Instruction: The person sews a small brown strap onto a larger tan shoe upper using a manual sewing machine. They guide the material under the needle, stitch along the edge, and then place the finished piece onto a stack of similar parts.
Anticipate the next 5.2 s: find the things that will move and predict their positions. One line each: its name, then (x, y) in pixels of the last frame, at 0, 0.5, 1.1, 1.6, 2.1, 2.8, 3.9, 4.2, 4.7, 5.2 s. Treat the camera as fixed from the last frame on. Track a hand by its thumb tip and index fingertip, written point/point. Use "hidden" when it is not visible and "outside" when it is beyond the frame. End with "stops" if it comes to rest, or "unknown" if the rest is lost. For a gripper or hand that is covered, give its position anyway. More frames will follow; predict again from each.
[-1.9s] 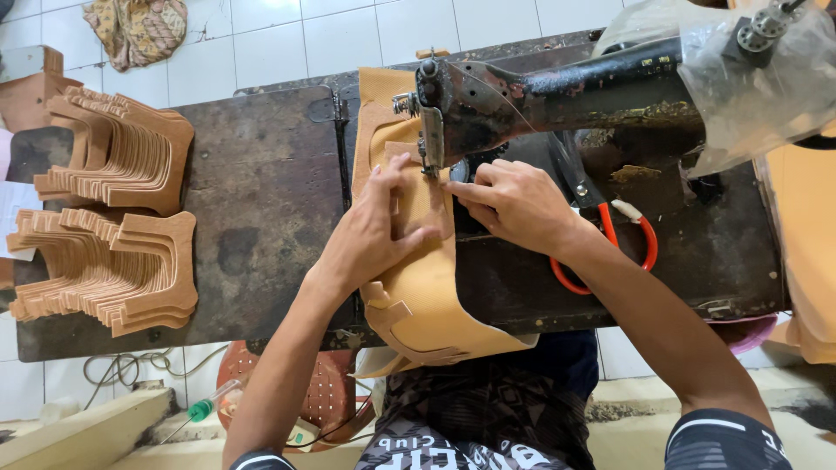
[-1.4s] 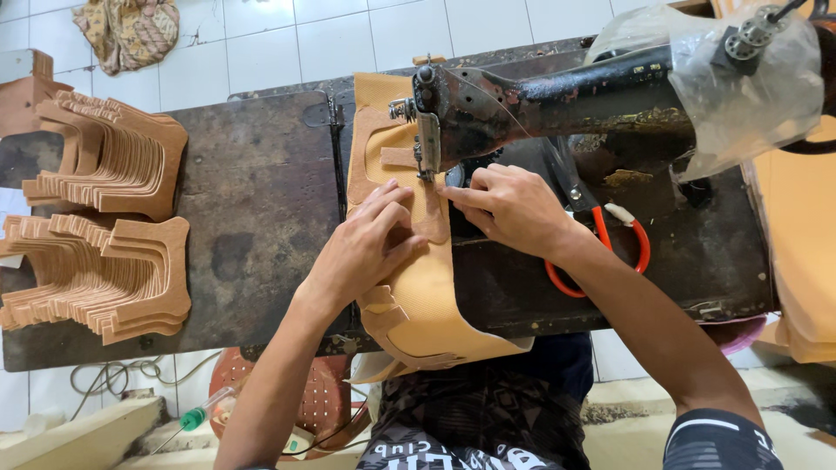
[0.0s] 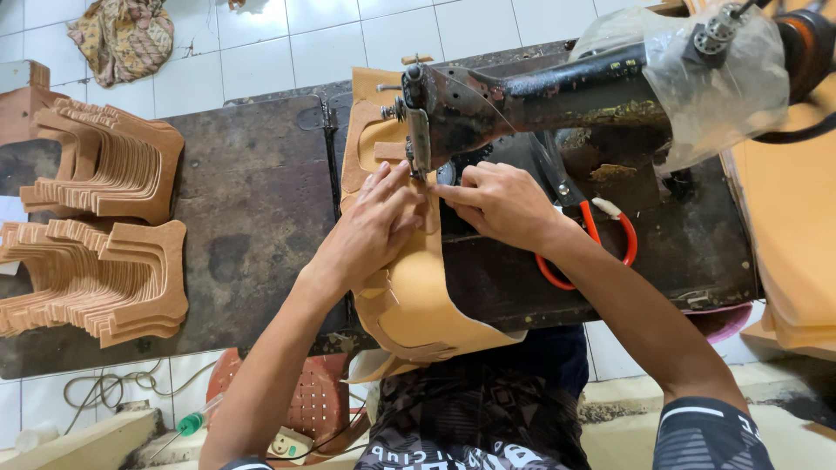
large tan sheet with brown trim: (411, 251) (414, 266) (413, 256) (414, 253) (413, 249) (413, 242) (402, 220) (407, 218) (419, 226) (418, 226)
left hand: (416, 221)/(416, 198) (418, 234)/(421, 208) (417, 223)/(413, 208) (414, 223)/(410, 173) (416, 217)/(410, 170) (416, 208)/(410, 167) (399, 177)/(410, 163) (394, 188)/(407, 166) (412, 210)/(406, 190) (410, 208)/(407, 189)
right hand: (455, 207)/(436, 193) (460, 227)/(440, 213) (458, 221)/(437, 206) (454, 216)/(442, 201) (457, 215)/(441, 198) (456, 211)/(440, 195) (456, 207)/(433, 188) (454, 205)/(438, 188) (452, 199)/(445, 187) (449, 141)/(445, 116)

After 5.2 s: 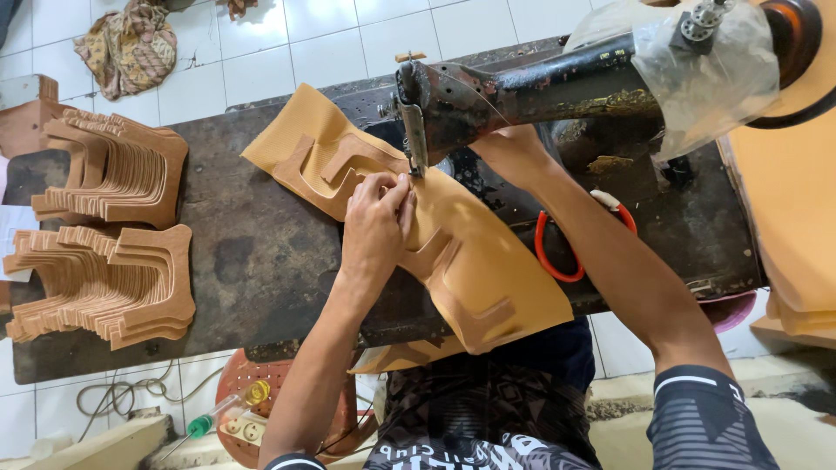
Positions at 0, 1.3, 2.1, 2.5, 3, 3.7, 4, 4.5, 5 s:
large tan sheet with brown trim: (421, 215) (407, 215) (373, 229) (365, 239) (382, 214) (389, 203) (385, 204) (386, 205) (392, 199)
brown U-shaped strap: hidden hidden hidden (204, 182) (419, 248) (426, 223) (425, 224) (429, 228) (424, 210)
left hand: (412, 197)/(409, 178) (391, 187)/(393, 162) (111, 192)/(105, 190) (221, 200)/(219, 198) (395, 239)/(393, 221) (393, 206)/(397, 189) (394, 203)/(399, 184) (392, 218)/(407, 200) (440, 214)/(418, 180)
right hand: (449, 130)/(444, 106) (767, 23)/outside (391, 128)/(387, 112) (430, 332)/(427, 313) (436, 315)/(453, 273) (441, 283)/(438, 245) (443, 283)/(440, 245) (442, 286)/(441, 244) (553, 187)/(569, 156)

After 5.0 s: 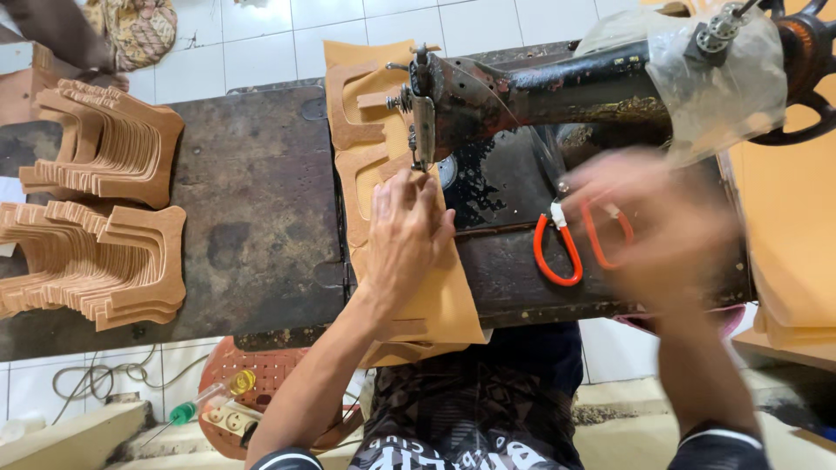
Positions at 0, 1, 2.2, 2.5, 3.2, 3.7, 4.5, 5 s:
large tan sheet with brown trim: (402, 196) (392, 212) (371, 204) (376, 200) (385, 196) (398, 188) stops
brown U-shaped strap: (434, 209) (422, 193) (390, 185) (396, 185) (407, 185) (421, 189) (428, 213) (432, 216)
left hand: (449, 214)/(430, 178) (420, 209)/(420, 173) (390, 178)/(403, 165) (388, 188)/(406, 169) (420, 196)/(413, 169) (433, 204)/(418, 163) (439, 252)/(439, 197) (435, 247)/(427, 203)
right hand: (568, 194)/(586, 165) (509, 141)/(503, 130) (453, 124)/(451, 71) (449, 106)/(447, 42) (455, 123)/(454, 76) (453, 125)/(441, 102) (466, 291)/(483, 285) (453, 262)/(444, 211)

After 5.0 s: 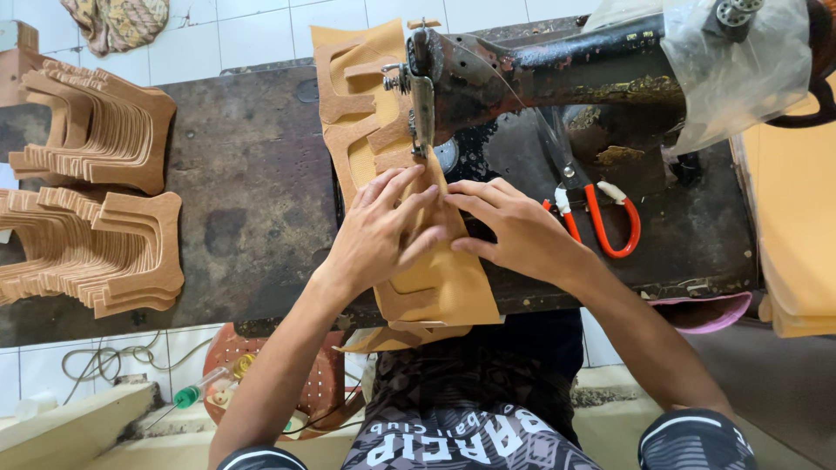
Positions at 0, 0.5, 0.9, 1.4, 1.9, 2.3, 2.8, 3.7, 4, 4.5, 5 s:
large tan sheet with brown trim: (402, 180) (405, 170) (404, 162) (407, 177) (403, 185) (409, 188) (408, 187) (404, 187) (417, 182) (422, 183) (426, 181)
brown U-shaped strap: (436, 202) (441, 187) (438, 178) (430, 169) (426, 156) (426, 151) (425, 140) hidden hidden hidden hidden
left hand: (439, 234)/(432, 189) (441, 208)/(428, 171) (436, 202)/(429, 166) (427, 189)/(423, 154) (418, 175)/(396, 154) (415, 165)/(414, 131) (409, 160)/(413, 133) (399, 154)/(407, 129) (406, 162)/(403, 138) (414, 165)/(403, 153) (414, 170)/(406, 163)
right hand: (458, 249)/(449, 198) (454, 189)/(441, 161) (456, 184)/(443, 159) (456, 184)/(441, 160) (456, 185)/(441, 161) (456, 182)/(440, 156) (457, 186)/(444, 156) (460, 115)/(457, 118) (459, 119)/(457, 122) (458, 118)/(454, 120) (460, 120)/(467, 128)

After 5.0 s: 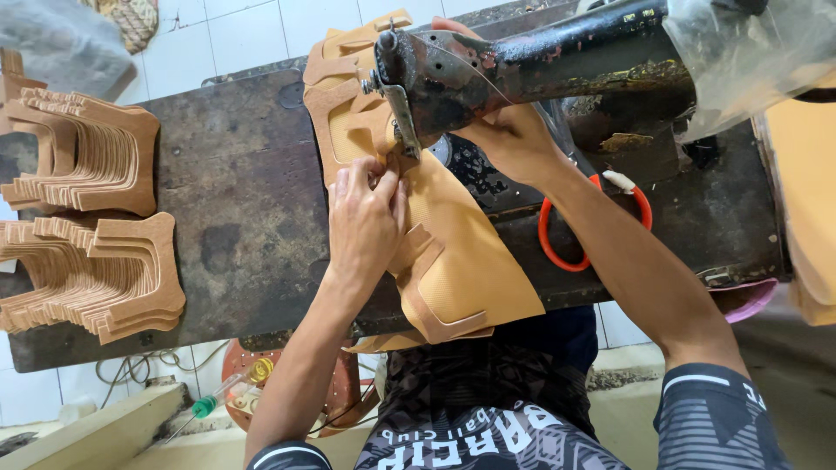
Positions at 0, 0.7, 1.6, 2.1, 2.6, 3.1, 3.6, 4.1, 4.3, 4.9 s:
large tan sheet with brown trim: (421, 189) (417, 186) (401, 191) (392, 193) (386, 189) stops
stack of brown U-shaped pieces: (97, 277) (97, 277) (97, 277) (97, 277) (97, 277) (97, 277) (97, 277) (58, 264) (52, 269) (93, 272)
left hand: (405, 185)/(395, 178) (399, 176)/(391, 168) (348, 163)/(330, 144) (326, 153)/(297, 129) (99, 149)/(81, 153) (115, 144)/(58, 174) (121, 159)/(68, 183) (138, 224)/(0, 246) (130, 244)/outside outside/(4, 274)
right hand: (450, 127)/(459, 134) outside (398, 65)/(414, 85) (404, 216)/(406, 187) (411, 246)/(415, 212) stops

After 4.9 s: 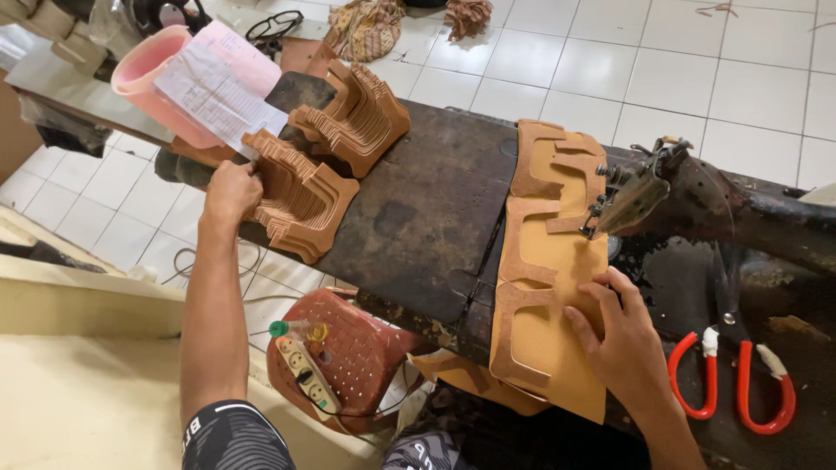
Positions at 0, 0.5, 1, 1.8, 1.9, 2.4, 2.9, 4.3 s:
large tan sheet with brown trim: (554, 261) (554, 261) (547, 278) (541, 277) (541, 276) (542, 277) (540, 276) (542, 268)
brown U-shaped strap: hidden hidden (406, 126) (577, 309) (581, 314) (588, 312) (584, 313) (591, 288)
stack of brown U-shaped pieces: (295, 196) (277, 207) stops
left hand: (260, 169)/(261, 165) (375, 153)/(356, 139) (410, 158)/(404, 162) (570, 279)/(580, 262) (572, 282)/(585, 267) (567, 275)/(589, 261) (565, 277)/(585, 266) (601, 290)/(601, 257)
right hand: (571, 312)/(590, 288) (570, 319)/(586, 295) (583, 326)/(599, 309) (556, 362)/(577, 344) (554, 372)/(587, 347) (552, 381)/(592, 334) (549, 384)/(587, 336) unknown

